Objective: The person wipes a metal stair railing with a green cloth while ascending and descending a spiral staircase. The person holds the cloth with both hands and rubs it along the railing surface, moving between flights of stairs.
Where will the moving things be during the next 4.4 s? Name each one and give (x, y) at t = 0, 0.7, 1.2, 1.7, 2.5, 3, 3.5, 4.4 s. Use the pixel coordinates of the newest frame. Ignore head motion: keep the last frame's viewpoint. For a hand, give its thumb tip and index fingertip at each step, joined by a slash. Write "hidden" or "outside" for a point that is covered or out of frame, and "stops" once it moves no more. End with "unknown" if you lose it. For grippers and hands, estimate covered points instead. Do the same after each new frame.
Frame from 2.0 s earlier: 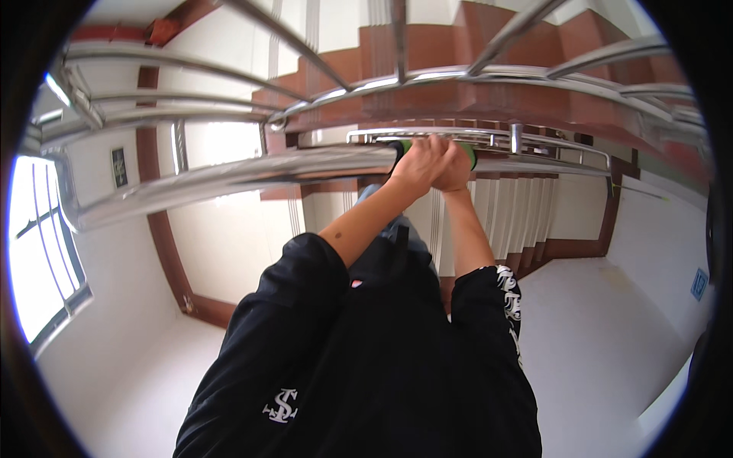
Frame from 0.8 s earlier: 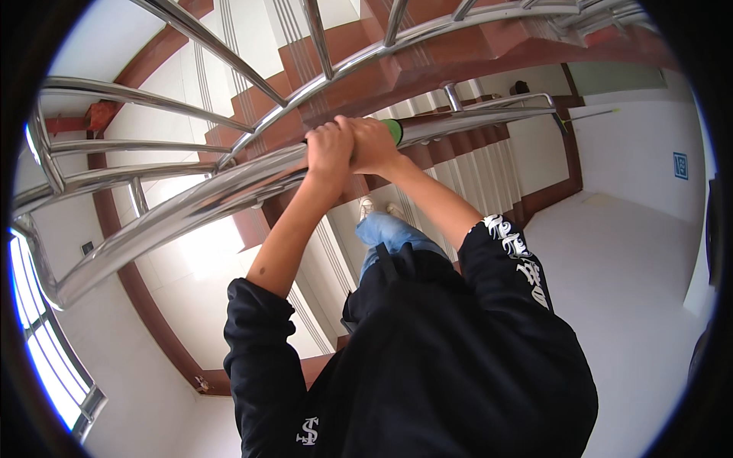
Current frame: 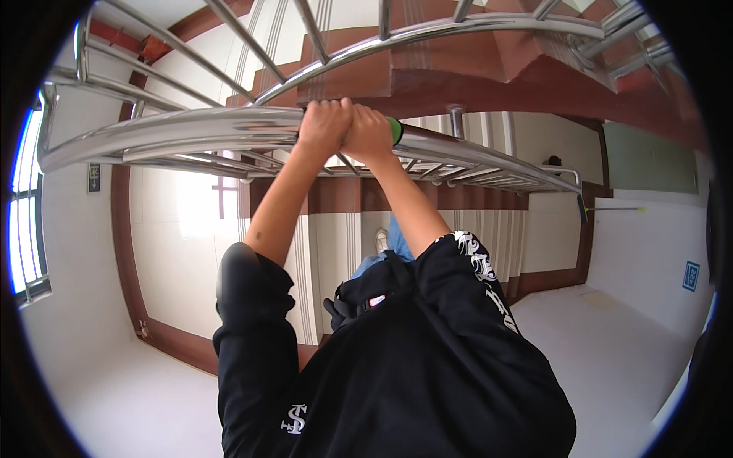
green cloth with black trim: (360, 127) (413, 135) (416, 134) (411, 124) (398, 124) (437, 135) (444, 136) (454, 144)
left hand: (334, 130)/(339, 112) (398, 129)/(399, 119) (419, 138)/(416, 114) (382, 130)/(384, 108) (374, 138)/(373, 121) (418, 149)/(418, 134) (419, 156)/(417, 142) (441, 136)/(445, 124)
right hand: (340, 128)/(347, 113) (399, 136)/(405, 120) (419, 139)/(427, 125) (383, 138)/(392, 113) (375, 142)/(386, 115) (423, 148)/(432, 128) (418, 152)/(434, 131) (446, 144)/(453, 133)

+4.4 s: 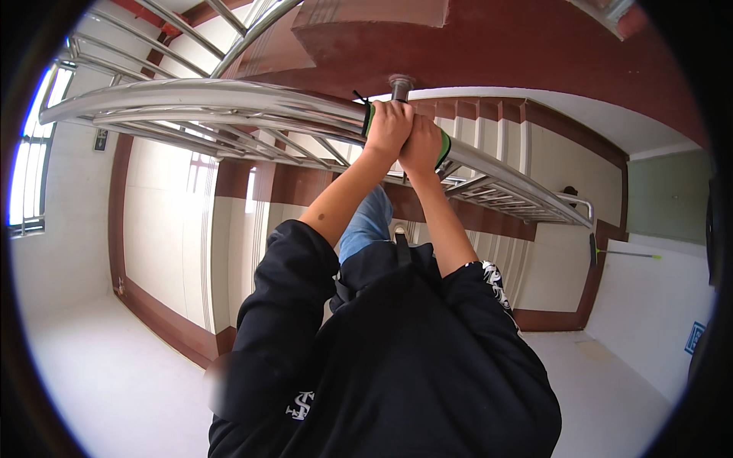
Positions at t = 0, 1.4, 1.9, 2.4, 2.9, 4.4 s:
left hand: (394, 122)/(397, 107) (387, 133)/(395, 99) (399, 130)/(394, 100) (405, 111)/(394, 78) (402, 103)/(395, 80) (399, 93)/(387, 89)
right hand: (398, 132)/(406, 119) (381, 152)/(404, 94) (398, 132)/(405, 95) (401, 117)/(407, 106) (390, 106)/(415, 82) (392, 99)/(405, 83)

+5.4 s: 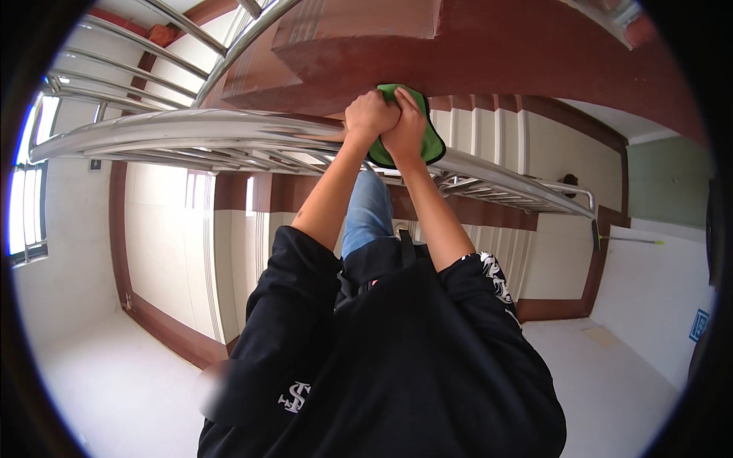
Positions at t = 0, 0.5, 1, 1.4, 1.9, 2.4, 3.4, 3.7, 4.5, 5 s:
green cloth with black trim: (405, 128) (408, 142) (417, 141) (420, 145) (443, 158) (477, 170) (506, 171) (508, 174) (541, 190) (537, 188)
left hand: (392, 103)/(379, 99) (379, 148)/(366, 119) (379, 156)/(360, 128) (385, 158)/(357, 135) (380, 158)/(357, 136) (388, 168)/(362, 146) (344, 161)/(323, 124) (342, 156)/(324, 119) (442, 158)/(406, 163) (409, 149)/(387, 152)
right hand: (384, 111)/(394, 94) (402, 149)/(416, 139) (402, 154)/(417, 131) (410, 150)/(420, 140) (433, 164)/(443, 148) (468, 183)/(477, 160) (500, 182)/(508, 167) (502, 183)/(508, 168) (532, 198)/(537, 182) (531, 196)/(527, 180)

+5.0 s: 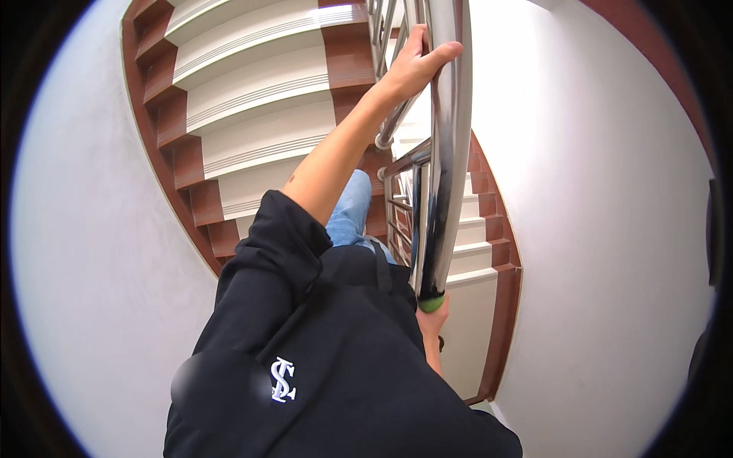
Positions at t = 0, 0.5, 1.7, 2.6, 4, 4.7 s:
green cloth with black trim: (432, 305) (441, 235) (452, 57) (442, 70) (449, 117) (439, 85)
left hand: (457, 49)/(437, 39) (463, 50)/(439, 35) (437, 121)/(430, 77) (470, 143)/(481, 110) (465, 97)/(463, 100) (473, 99)/(456, 93)
right hand: (419, 297)/(439, 286) (422, 228)/(457, 213) (435, 86)/(461, 90) (434, 102)/(444, 103) (400, 149)/(447, 118) (420, 101)/(462, 84)

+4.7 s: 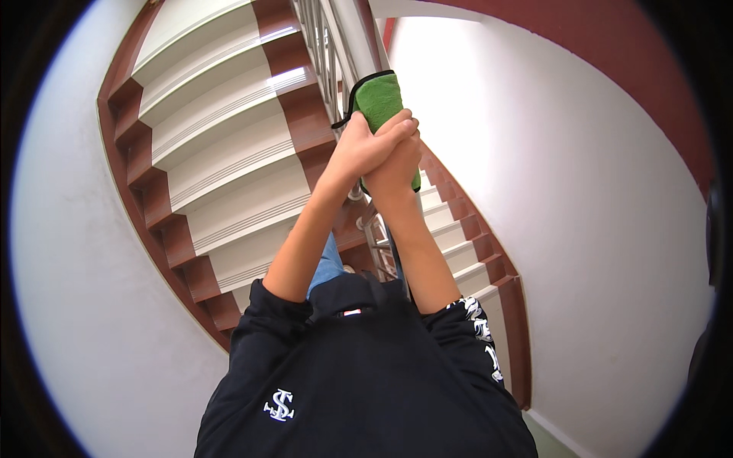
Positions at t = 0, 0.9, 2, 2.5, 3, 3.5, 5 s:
green cloth with black trim: (383, 120) (393, 119) (391, 118) (396, 174) (406, 197) (405, 187) (400, 211)
left hand: (411, 122)/(398, 122) (422, 160)/(383, 112) (416, 117)/(372, 120) (420, 167)/(373, 149) (421, 197)/(391, 187) (417, 188)/(414, 186) (412, 208)/(408, 205)
right hand: (371, 140)/(404, 114) (386, 119)/(376, 117) (379, 150)/(408, 134) (391, 188)/(399, 177) (398, 212)/(395, 207) (397, 200)/(392, 189) (397, 220)/(391, 211)

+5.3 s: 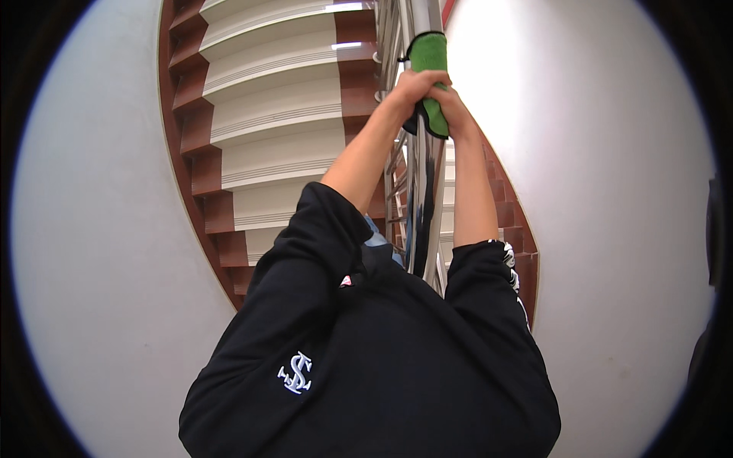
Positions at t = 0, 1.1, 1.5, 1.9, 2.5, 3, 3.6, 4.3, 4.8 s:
green cloth with black trim: (431, 82) (412, 95) (418, 111) (421, 62) outside outside (417, 66) (419, 179) (406, 212)
left hand: (447, 79)/(441, 84) (425, 92)/(422, 93) (432, 105)/(429, 101) (438, 53)/(436, 51) outside outside (433, 61)/(431, 58) (430, 190)/(426, 183) (420, 217)/(417, 207)
right hand: (423, 86)/(417, 84) (404, 103)/(401, 98) (404, 119)/(409, 108) (408, 67)/(420, 62) outside outside (406, 76)/(428, 63) (407, 193)/(424, 186) (398, 222)/(410, 210)

